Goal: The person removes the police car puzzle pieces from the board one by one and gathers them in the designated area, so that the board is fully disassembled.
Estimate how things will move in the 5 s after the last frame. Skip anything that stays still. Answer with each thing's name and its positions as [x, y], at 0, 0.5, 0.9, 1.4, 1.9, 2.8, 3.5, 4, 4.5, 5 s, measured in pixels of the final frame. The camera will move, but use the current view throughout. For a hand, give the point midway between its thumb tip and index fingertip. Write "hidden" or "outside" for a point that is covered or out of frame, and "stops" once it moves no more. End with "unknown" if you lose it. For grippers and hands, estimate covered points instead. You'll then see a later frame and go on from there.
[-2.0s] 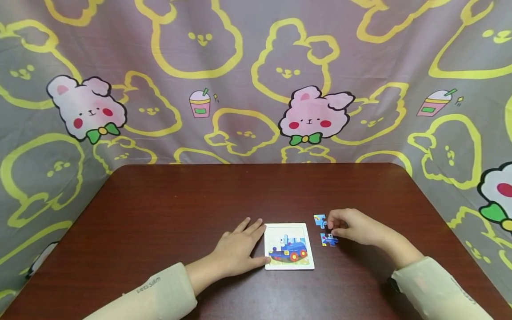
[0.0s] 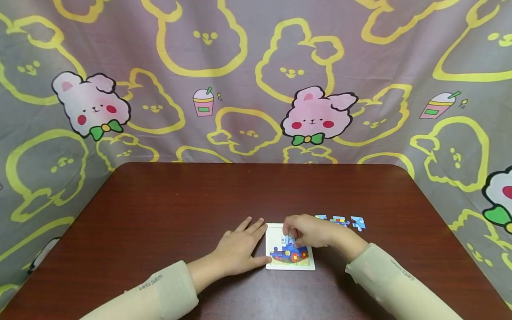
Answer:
blue puzzle piece with eye and yellow tab: [288, 244] [288, 244] [288, 243] [288, 243] [292, 242] [312, 243] [335, 242] [345, 239] stops
right hand: [290, 242] [289, 240] [287, 239] [288, 239] [293, 237] [312, 238] [336, 236] [347, 232] [344, 231] [348, 230]

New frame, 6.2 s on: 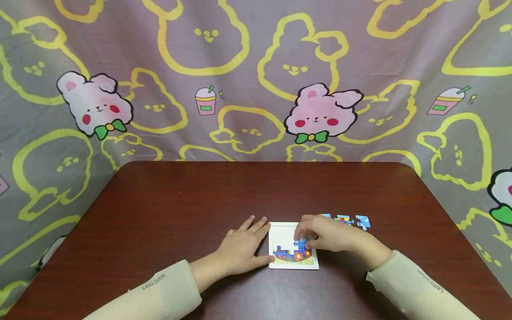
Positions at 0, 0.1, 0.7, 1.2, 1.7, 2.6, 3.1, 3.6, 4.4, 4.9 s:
blue puzzle piece with car window: [302, 244] [302, 243] [302, 243] [301, 243] [302, 243] [303, 242] [305, 242] [315, 241] [335, 241] [348, 239]
right hand: [300, 246] [299, 248] [299, 249] [299, 249] [300, 246] [302, 242] [303, 239] [313, 239] [333, 238] [346, 235]

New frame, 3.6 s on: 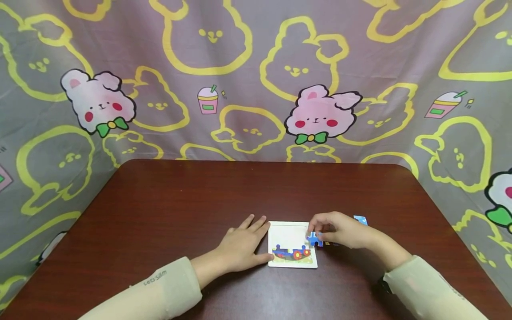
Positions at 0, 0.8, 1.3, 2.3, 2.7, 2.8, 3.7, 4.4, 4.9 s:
blue puzzle piece with car window: [314, 239] [334, 240] [346, 237] [367, 239] stops
right hand: [312, 238] [331, 236] [345, 234] [363, 236] [364, 234] [366, 234] [316, 235] [282, 250] [282, 251]

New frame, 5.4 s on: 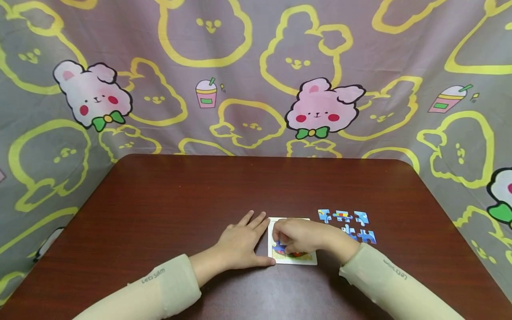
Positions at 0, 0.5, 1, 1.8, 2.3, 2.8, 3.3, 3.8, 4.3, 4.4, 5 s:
corner puzzle piece with car bumper: [279, 251] [279, 250] [279, 250] [288, 248] [304, 248] [321, 252] [335, 254] [339, 253] [339, 258] stops
right hand: [283, 248] [280, 247] [279, 246] [289, 241] [303, 241] [321, 245] [334, 246] [336, 246] [330, 242] [324, 242] [295, 247]

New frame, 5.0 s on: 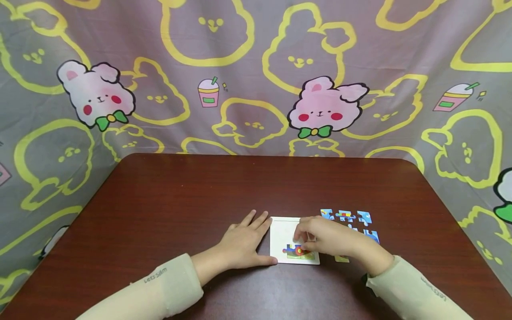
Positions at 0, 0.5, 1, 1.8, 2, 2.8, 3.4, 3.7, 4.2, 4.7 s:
edge puzzle piece with front wheel: [294, 252] [294, 252] [295, 252] [294, 253] [294, 253] [298, 254] [312, 255] [319, 255] [341, 253] [358, 253]
right hand: [298, 246] [298, 252] [299, 251] [297, 251] [297, 251] [303, 251] [317, 250] [325, 250] [345, 248] [362, 249]

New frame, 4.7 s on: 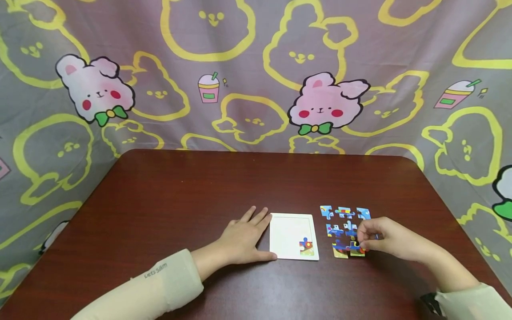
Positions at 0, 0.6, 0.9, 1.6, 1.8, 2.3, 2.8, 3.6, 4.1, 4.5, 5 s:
corner puzzle piece with rear wheel: [306, 246] [306, 246] [306, 246] [306, 246] [306, 246] [306, 246] [305, 245] [305, 245] [307, 240] [313, 238] [326, 238]
right hand: [361, 246] [362, 247] [363, 246] [344, 240] [332, 238] [307, 242] [304, 249] [304, 247] [306, 242] [312, 239] [325, 239]

